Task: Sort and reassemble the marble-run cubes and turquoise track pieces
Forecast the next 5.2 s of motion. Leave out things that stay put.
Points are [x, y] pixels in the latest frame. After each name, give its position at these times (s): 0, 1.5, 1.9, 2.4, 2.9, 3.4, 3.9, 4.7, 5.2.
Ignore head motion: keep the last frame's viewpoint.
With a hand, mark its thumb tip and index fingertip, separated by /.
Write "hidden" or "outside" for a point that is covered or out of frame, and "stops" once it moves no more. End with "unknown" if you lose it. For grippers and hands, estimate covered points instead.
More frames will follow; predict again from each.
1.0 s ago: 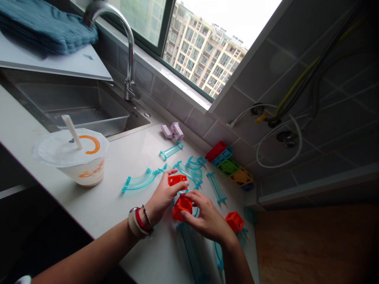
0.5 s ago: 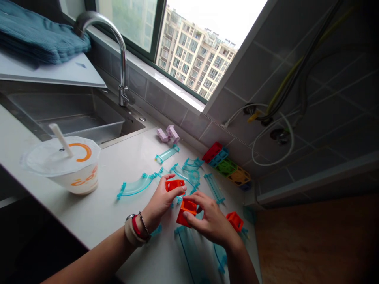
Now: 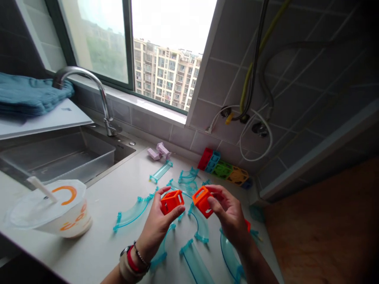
orange marble-run cube: [172, 203] [166, 201] [173, 206] [175, 208] [172, 208] [173, 214] [171, 218] [176, 224] [173, 225]
orange marble-run cube: [204, 202] [192, 204] [193, 205] [193, 206] [191, 206] [193, 208] [191, 211] [195, 216] [191, 218]
left hand: [184, 203]/[171, 189] [172, 207]/[175, 190] [183, 214]/[182, 195] [173, 196]/[174, 190] [179, 209]/[174, 195] [181, 222]/[179, 202] [187, 231]/[181, 205] [189, 232]/[186, 210] [186, 232]/[186, 210]
right hand: [209, 198]/[205, 190] [193, 206]/[196, 192] [196, 202]/[197, 195] [197, 200]/[198, 194] [196, 207]/[197, 195] [197, 212]/[197, 195] [197, 215]/[194, 197] [198, 213]/[197, 204] [192, 216]/[195, 206]

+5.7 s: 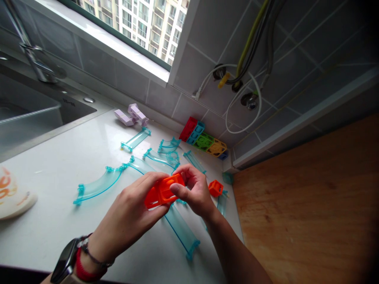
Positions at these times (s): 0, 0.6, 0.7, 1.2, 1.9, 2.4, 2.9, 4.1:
orange marble-run cube: [153, 196] [153, 195] [152, 193] [150, 187] [165, 188] [157, 192] [156, 195] hidden
left hand: [168, 200]/[170, 182] [174, 200]/[172, 179] [173, 198]/[171, 176] [161, 194]/[165, 173] [171, 200]/[166, 177] [169, 202]/[165, 181] [168, 210]/[165, 186] [172, 211]/[164, 187]
right hand: [170, 189]/[175, 179] [171, 185]/[173, 175] [172, 185]/[173, 170] [174, 197]/[165, 170] [172, 201]/[171, 170] [172, 202]/[170, 170] [171, 209]/[167, 181] [170, 206]/[172, 179]

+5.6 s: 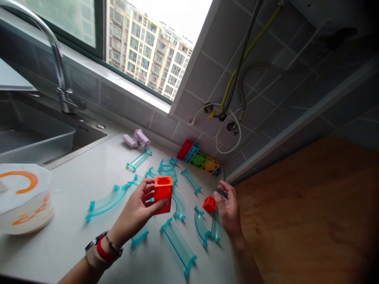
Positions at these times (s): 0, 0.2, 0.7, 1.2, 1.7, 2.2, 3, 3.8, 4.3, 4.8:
orange marble-run cube: [163, 204] [167, 207] [165, 210] [166, 208] [163, 198] [158, 202] [152, 216] [147, 222] [153, 225] [157, 223]
orange marble-run cube: [163, 188] [167, 189] [166, 193] [167, 192] [175, 196] [174, 202] [170, 208] [166, 217] [171, 220] [174, 217]
orange marble-run cube: [210, 204] [210, 204] [210, 206] [210, 204] [205, 205] [195, 208] [186, 209] [183, 213] [190, 215] [192, 211]
left hand: [169, 198]/[161, 185] [173, 199]/[164, 186] [174, 204]/[165, 189] [174, 202]/[166, 189] [175, 206]/[170, 189] [170, 208]/[176, 191] [168, 214]/[172, 197] [165, 219]/[171, 204] [170, 222]/[176, 208] [173, 221]/[177, 206]
right hand: [217, 194]/[220, 182] [215, 204]/[219, 192] [211, 209]/[213, 194] [211, 207]/[213, 195] unknown

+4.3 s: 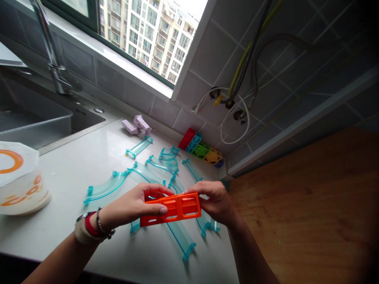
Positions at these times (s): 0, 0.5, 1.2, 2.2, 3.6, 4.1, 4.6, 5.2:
orange marble-run cube: [150, 212] [155, 210] [180, 133] [176, 128] [183, 128] stops
orange marble-run cube: [170, 208] [172, 205] [176, 146] [173, 134] [180, 134] stops
orange marble-run cube: [189, 205] [191, 203] [176, 158] [172, 139] [178, 141] stops
left hand: [169, 210]/[175, 196] [172, 209]/[176, 194] [185, 154]/[176, 136] [178, 137]/[174, 135] [182, 130]/[179, 127] [184, 131]/[180, 129] [196, 210]/[188, 212] outside/[153, 281]
right hand: [191, 197]/[182, 196] [192, 195]/[188, 186] [206, 204]/[202, 211] [204, 201]/[193, 211] [197, 200]/[191, 213] [197, 201]/[190, 213] [203, 202]/[193, 214] [220, 203]/[208, 224]

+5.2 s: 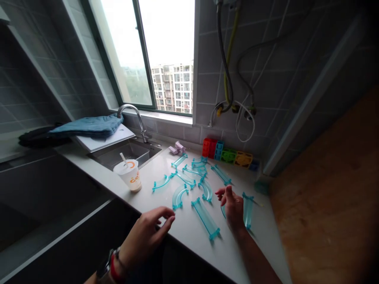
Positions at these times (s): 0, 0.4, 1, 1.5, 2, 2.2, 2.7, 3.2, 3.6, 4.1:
straight turquoise track piece: [205, 219] [205, 219] [205, 219] [205, 219] [205, 219] [205, 219] [207, 215] [206, 215] [202, 220] [204, 200]
left hand: [175, 221]/[176, 220] [196, 221]/[198, 220] [202, 222]/[200, 224] [202, 223]/[204, 221] [195, 212]/[201, 209] [198, 214]/[203, 209] [206, 222]/[209, 222] [202, 225]/[204, 225] [191, 226]/[198, 225] [199, 192]/[205, 194]
right hand: [228, 187]/[221, 205] [215, 196]/[207, 210] [215, 194]/[217, 216] [208, 196]/[208, 215] [208, 196]/[206, 205] [211, 196]/[205, 202] [224, 194]/[209, 195] [217, 192]/[206, 194] [212, 191]/[205, 196] [217, 191]/[212, 186]

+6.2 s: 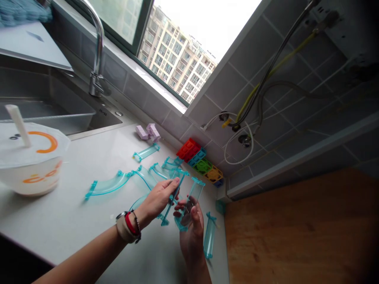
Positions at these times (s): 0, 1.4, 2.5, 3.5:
straight turquoise track piece: [173, 198] [176, 207] [174, 209] [172, 210]
straight turquoise track piece: [191, 203] [184, 204] [184, 201] [176, 194]
left hand: [182, 177]/[178, 195] [189, 186]/[185, 201] [182, 181]/[185, 188] [181, 194]/[177, 178]
right hand: [196, 206]/[191, 198] [186, 209]/[182, 201] [184, 213]/[183, 203] [163, 237]/[167, 207]

